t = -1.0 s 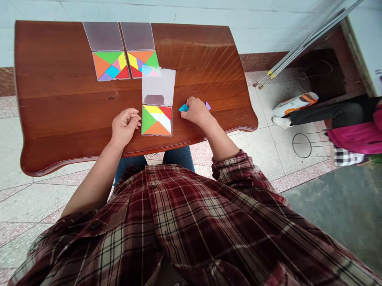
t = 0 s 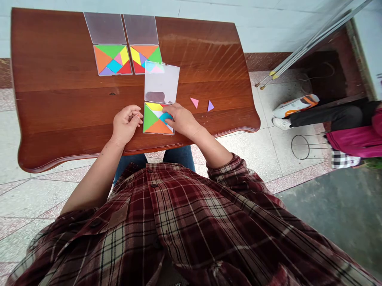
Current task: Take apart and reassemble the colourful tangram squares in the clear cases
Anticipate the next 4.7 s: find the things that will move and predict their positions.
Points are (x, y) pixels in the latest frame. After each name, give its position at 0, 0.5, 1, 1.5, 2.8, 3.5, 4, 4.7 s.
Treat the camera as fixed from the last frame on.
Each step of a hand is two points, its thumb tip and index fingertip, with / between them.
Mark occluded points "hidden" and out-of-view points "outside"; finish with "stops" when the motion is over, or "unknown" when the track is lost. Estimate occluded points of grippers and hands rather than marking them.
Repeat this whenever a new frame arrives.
pink triangle tangram piece: (195, 102) (195, 102) (195, 102) hidden (195, 102) (191, 104) (193, 101) (159, 114)
left hand: (142, 116)/(140, 112) (141, 116)/(140, 111) (142, 116)/(139, 112) (141, 115)/(139, 111) (143, 121)/(145, 117) stops
right hand: (170, 120)/(163, 113) (172, 122)/(161, 116) (173, 120)/(164, 117) (185, 106)/(179, 103) (194, 105)/(197, 101) (192, 105)/(192, 107) (196, 104)/(193, 104) (161, 111)/(161, 113)

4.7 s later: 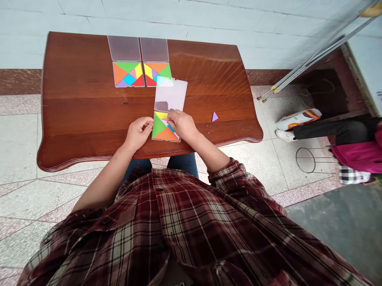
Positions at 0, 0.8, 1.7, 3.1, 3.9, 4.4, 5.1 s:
purple triangle tangram piece: (215, 117) (215, 117) (213, 118) hidden (179, 133) stops
right hand: (169, 120)/(168, 121) (169, 122)/(166, 125) (212, 111)/(208, 110) (177, 131)/(174, 131) (182, 134)/(178, 135) (182, 134)/(177, 133) (185, 135)/(177, 132)

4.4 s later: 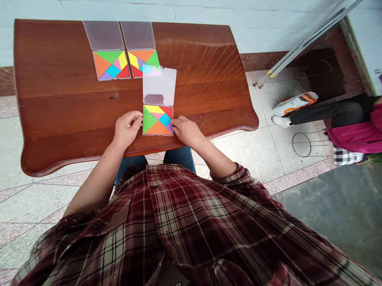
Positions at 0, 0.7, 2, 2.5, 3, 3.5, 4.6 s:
clear tangram case: (159, 104) (159, 104) (159, 104) (159, 104) (158, 105) (158, 110) (155, 113)
blue square tangram piece: (165, 120) (165, 120) (165, 120) (165, 120) (165, 122) (167, 126) (165, 128)
pink triangle tangram piece: (158, 116) (158, 116) (158, 116) (158, 116) (158, 116) (159, 121) (157, 125)
left hand: (142, 120)/(142, 118) (140, 119)/(142, 118) (141, 116)/(147, 108) (135, 116)/(144, 108) (144, 94)/(136, 80) (144, 99)/(142, 92) (139, 103)/(139, 99)
right hand: (175, 128)/(170, 127) (178, 129)/(170, 126) (181, 125)/(178, 123) stops

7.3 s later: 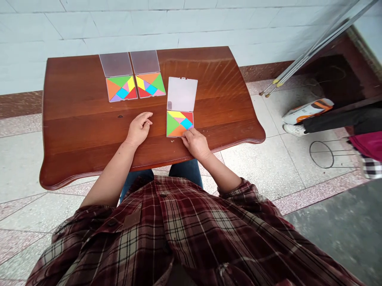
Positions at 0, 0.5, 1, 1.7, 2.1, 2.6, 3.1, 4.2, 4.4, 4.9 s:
clear tangram case: (181, 110) (181, 74) (172, 70) stops
blue square tangram piece: (186, 124) (187, 85) (180, 79) stops
pink triangle tangram piece: (180, 120) (181, 82) (173, 77) stops
clear tangram case: (119, 76) (119, 76) (119, 76) (119, 76) (118, 77) (117, 85) (127, 116) (147, 127) (146, 126) (146, 123)
blue square tangram piece: (122, 94) (122, 94) (122, 94) (122, 94) (121, 94) (120, 103) (135, 136) (151, 148) (152, 147) (155, 144)
pink triangle tangram piece: (126, 87) (126, 87) (126, 87) (126, 87) (125, 87) (124, 97) (137, 128) (154, 140) (155, 139) (156, 136)
yellow parallelogram tangram piece: (131, 83) (131, 83) (131, 83) (131, 83) (130, 85) (129, 94) (141, 124) (160, 136) (160, 135) (160, 130)
purple triangle tangram piece: (116, 98) (116, 98) (116, 98) (116, 98) hidden hidden hidden (144, 154) (144, 154) (149, 152)
left hand: (147, 124)/(153, 116) (148, 124)/(152, 122) (148, 124)/(152, 123) (134, 114)/(138, 114) (121, 104)/(123, 105) (117, 112)/(119, 112) (133, 144)/(134, 146) (133, 122)/(126, 111) (135, 122)/(129, 110) (131, 123)/(129, 113)
right hand: (183, 136)/(183, 138) (184, 93)/(185, 98) (179, 91)/(179, 94) (178, 124)/(175, 125) (178, 127)/(174, 129) (178, 127)/(174, 128) (179, 126)/(174, 127) (163, 155)/(160, 147) (163, 153)/(160, 147) (168, 147)/(165, 144)

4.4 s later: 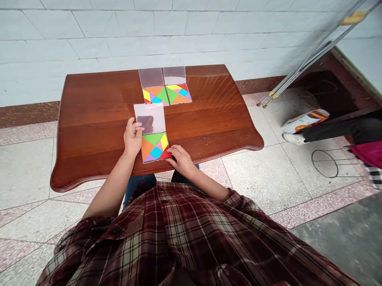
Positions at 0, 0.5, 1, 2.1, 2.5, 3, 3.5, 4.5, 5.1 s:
blue square tangram piece: (156, 153) (160, 150) (160, 151) (160, 152) (157, 151) (158, 151) (157, 152) (166, 143) (188, 139)
right hand: (167, 159)/(165, 153) (172, 153)/(169, 150) (173, 153)/(170, 151) (165, 148)/(160, 146) (162, 151)/(159, 147) (160, 153)/(158, 143) (162, 152)/(160, 146) (169, 143)/(168, 142) (165, 146)/(166, 135)

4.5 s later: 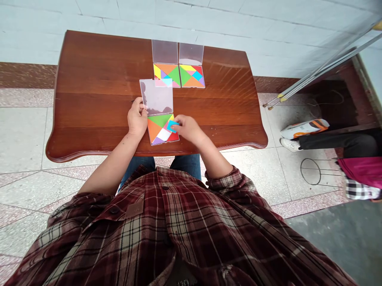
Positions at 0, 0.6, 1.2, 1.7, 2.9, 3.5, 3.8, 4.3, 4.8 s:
blue square tangram piece: (173, 126) (196, 125) (196, 125) (196, 125) (196, 125) (196, 125) (196, 125) (196, 125) hidden
pink triangle tangram piece: (166, 127) (166, 126) (170, 121) (195, 120) (196, 122) (196, 122) (196, 122) (196, 122) hidden
yellow parallelogram tangram piece: (171, 119) (171, 124) (170, 127) (172, 124) (194, 116) stops
purple triangle tangram piece: (157, 141) (156, 142) (157, 141) (157, 142) (157, 141) (157, 142) (155, 142) (155, 142) (188, 124)
right hand: (174, 128)/(173, 127) (169, 130)/(171, 119) (171, 122)/(172, 122) (191, 123)/(195, 122) (199, 117)/(198, 116) (157, 146)/(156, 137) (156, 146)/(157, 139) (154, 144)/(155, 139) (191, 123)/(188, 122)

